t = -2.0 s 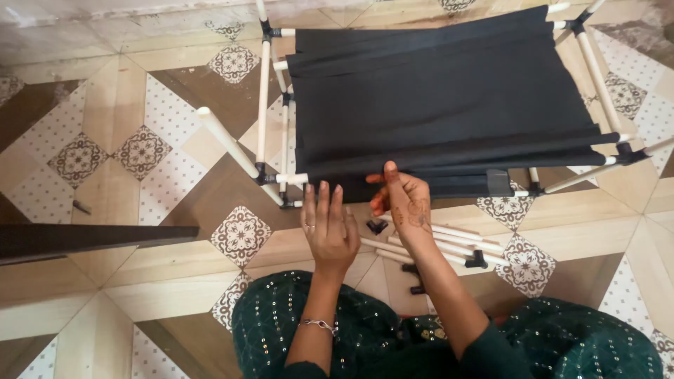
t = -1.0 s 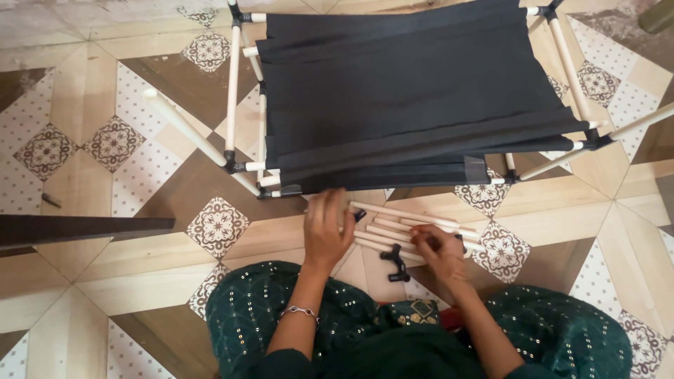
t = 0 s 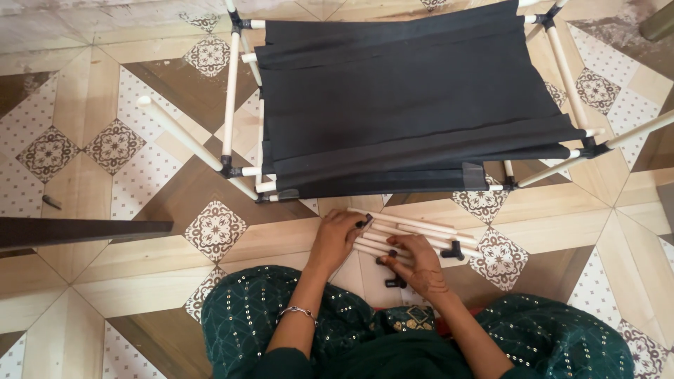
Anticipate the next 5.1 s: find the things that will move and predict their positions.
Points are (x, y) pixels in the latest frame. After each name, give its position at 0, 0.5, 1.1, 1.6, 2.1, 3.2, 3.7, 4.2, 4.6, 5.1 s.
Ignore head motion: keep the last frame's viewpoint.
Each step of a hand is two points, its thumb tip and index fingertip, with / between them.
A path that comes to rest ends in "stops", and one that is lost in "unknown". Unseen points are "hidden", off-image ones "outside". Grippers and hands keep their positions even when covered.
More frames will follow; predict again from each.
black plastic corner connector: (363, 221) (384, 237) (388, 241) (393, 241) (384, 230) (169, 101) (176, 109) (177, 124) (168, 121) (163, 119)
left hand: (358, 229)/(364, 216) (378, 242)/(382, 230) (378, 249)/(386, 237) (384, 253)/(389, 232) (376, 239)/(381, 213) (188, 136)/(164, 118) (189, 143)/(166, 121) (187, 144)/(169, 133) (194, 147)/(167, 132) (192, 147)/(178, 136)
right hand: (381, 260)/(390, 239) (385, 258)/(394, 224) (396, 246)/(394, 227) (397, 250)/(398, 242) (380, 245)/(378, 228) (158, 95)/(151, 99) (147, 119)/(145, 104) (166, 133)/(144, 109) (153, 120)/(129, 107) (136, 128)/(130, 101)

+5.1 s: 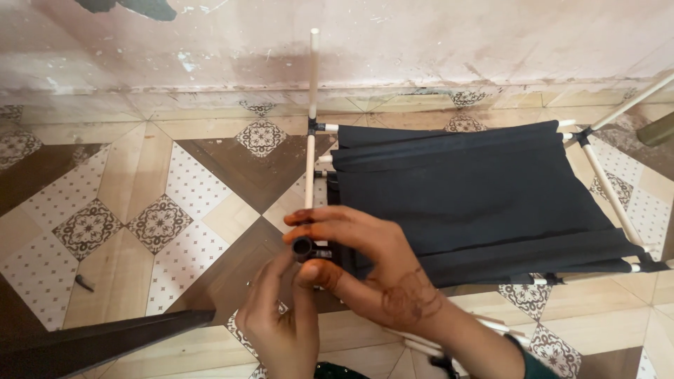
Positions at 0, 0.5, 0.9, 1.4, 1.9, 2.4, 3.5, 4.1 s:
left hand: (307, 263)/(293, 250) (305, 263)/(301, 248) (298, 266)/(297, 253) (305, 267)/(298, 239) (299, 262)/(293, 239) (306, 259)/(304, 241) (299, 262)/(297, 241) (295, 278)/(297, 275)
right hand: (304, 271)/(291, 237) (313, 259)/(279, 247) (286, 262)/(292, 236) (310, 264)/(287, 246) (299, 249)/(287, 237) (334, 266)/(330, 224) (315, 256)/(314, 233) (137, 223)/(252, 246)

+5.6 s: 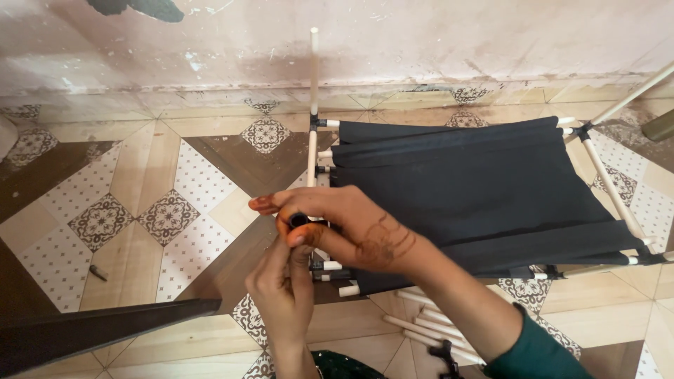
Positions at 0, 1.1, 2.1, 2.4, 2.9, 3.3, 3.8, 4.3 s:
left hand: (300, 241)/(297, 222) (298, 242)/(294, 222) (299, 239)/(292, 222) (295, 239)/(295, 228) (294, 244)/(292, 226) (307, 239)/(272, 214) (476, 356)/(476, 342) (459, 360)/(451, 328)
right hand: (287, 242)/(280, 227) (300, 242)/(311, 213) (300, 242)/(310, 203) (281, 234)/(284, 207) (288, 241)/(285, 222) (341, 264)/(346, 212) (499, 324)/(493, 314) (507, 350)/(514, 330)

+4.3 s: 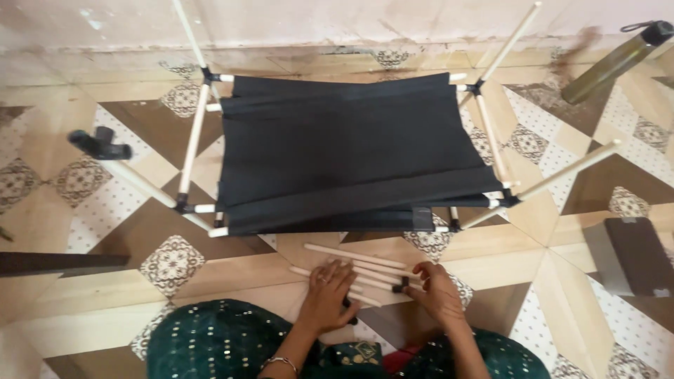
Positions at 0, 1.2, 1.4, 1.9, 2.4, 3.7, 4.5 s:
black plastic corner connector: (352, 319) (356, 324) (360, 311) (371, 276) (368, 280) (367, 272) (365, 272)
left hand: (356, 301)/(351, 273) (351, 285)/(346, 267) (352, 284)/(347, 268) (346, 281)/(346, 266) (347, 283)/(347, 265) (350, 287)/(347, 266) (356, 286)/(352, 263)
right hand: (409, 292)/(417, 273) (358, 335)/(354, 314) (361, 319)/(358, 307) (375, 279)/(379, 269) (379, 284)/(371, 274) (375, 274)/(374, 267) (370, 279)/(375, 267)

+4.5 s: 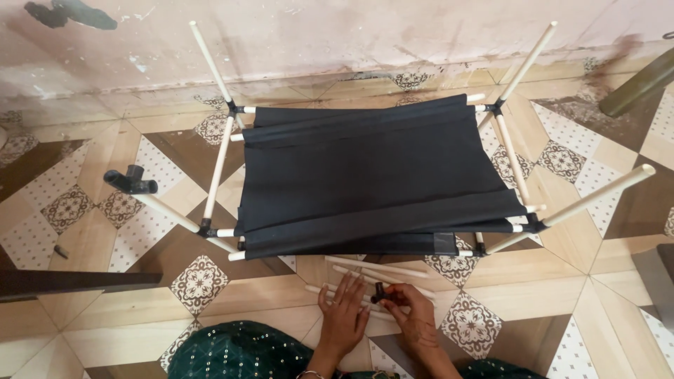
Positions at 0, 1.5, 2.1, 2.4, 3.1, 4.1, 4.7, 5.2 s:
black plastic corner connector: (379, 294) hidden hidden (380, 282) (471, 240) (667, 165) outside (672, 162)
left hand: (368, 308)/(365, 285) (303, 263)/(305, 250) (310, 267)/(312, 254) (378, 291)/(376, 277) (477, 252)/(472, 232) outside/(673, 155) outside outside
right hand: (382, 302)/(389, 290) (369, 270)/(380, 244) (379, 279)/(387, 254) (400, 285)/(401, 266) (481, 249)/(482, 231) (593, 213)/(591, 195) (594, 209)/(591, 190) (588, 211)/(588, 194)

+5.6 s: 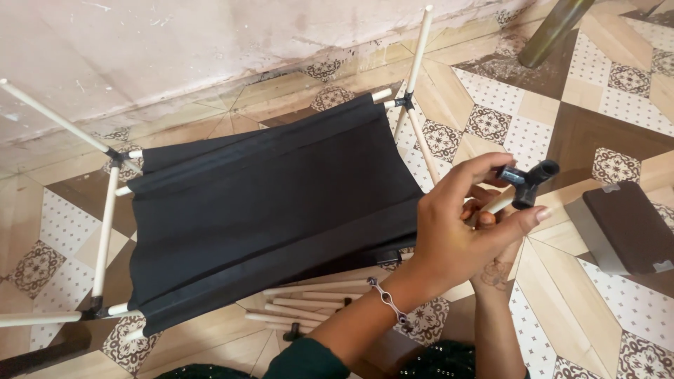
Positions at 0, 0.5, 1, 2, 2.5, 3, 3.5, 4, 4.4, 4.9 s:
left hand: (546, 215)/(510, 162) (524, 206)/(515, 155) (534, 193)/(505, 157) (537, 192)/(519, 172) (528, 201)/(516, 186) (538, 188)/(518, 182) (536, 194)/(513, 181) (528, 200)/(514, 177) (524, 194)/(504, 182) (529, 189)/(507, 182)
right hand: (493, 204)/(485, 196) (483, 214)/(485, 198) (478, 209)/(484, 191) (465, 215)/(490, 197) (480, 221)/(486, 199) (469, 209)/(480, 190) (470, 211)/(476, 202) (476, 211)/(480, 200) (493, 200)/(486, 183) (492, 202)/(486, 191)

